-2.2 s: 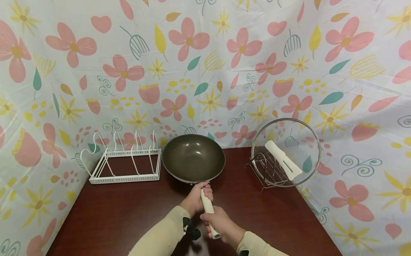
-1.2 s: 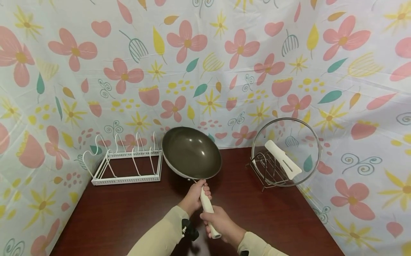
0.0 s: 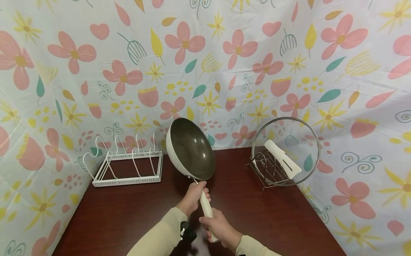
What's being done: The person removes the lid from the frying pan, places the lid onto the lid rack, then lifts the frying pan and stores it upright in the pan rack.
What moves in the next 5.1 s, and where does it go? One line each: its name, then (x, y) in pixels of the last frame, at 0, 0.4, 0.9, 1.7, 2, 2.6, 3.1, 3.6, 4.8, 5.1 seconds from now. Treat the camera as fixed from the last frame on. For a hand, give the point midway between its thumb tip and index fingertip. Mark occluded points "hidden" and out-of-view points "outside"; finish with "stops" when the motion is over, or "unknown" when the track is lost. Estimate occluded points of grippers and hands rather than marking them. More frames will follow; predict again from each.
white frying pan: (191, 152) (189, 145) (187, 140) (185, 138) (187, 135) (178, 128) (167, 123) (153, 119) (131, 117) (127, 116)
left hand: (212, 186) (212, 181) (209, 179) (205, 179) (204, 178) (194, 172) (185, 168) (174, 165) (157, 165) (152, 165)
right hand: (208, 219) (206, 216) (203, 214) (197, 217) (194, 217) (184, 220) (177, 216) (168, 216) (150, 211) (145, 211)

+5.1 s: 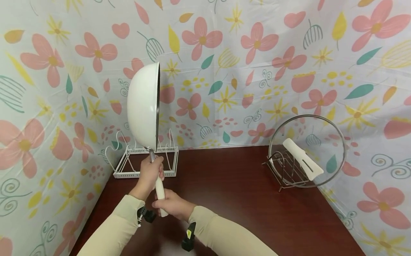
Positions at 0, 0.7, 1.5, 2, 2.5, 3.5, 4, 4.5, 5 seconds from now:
white frying pan: (145, 112) (136, 113) (132, 115) (133, 120) (133, 124) (137, 127) stops
left hand: (168, 160) (158, 158) (150, 157) (149, 160) (149, 163) stops
right hand: (161, 204) (152, 203) (147, 205) (145, 208) stops

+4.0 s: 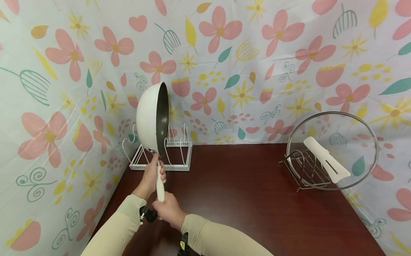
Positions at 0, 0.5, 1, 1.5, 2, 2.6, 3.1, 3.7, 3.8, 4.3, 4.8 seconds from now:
white frying pan: (153, 123) (152, 124) (152, 125) (153, 127) (154, 130) (155, 134) (156, 136) (157, 138) stops
left hand: (166, 161) (165, 160) (165, 161) (165, 162) (166, 164) (167, 166) (167, 167) stops

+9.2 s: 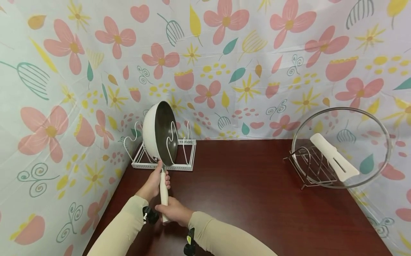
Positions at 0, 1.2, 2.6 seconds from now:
right hand: (164, 209) (174, 209) unknown

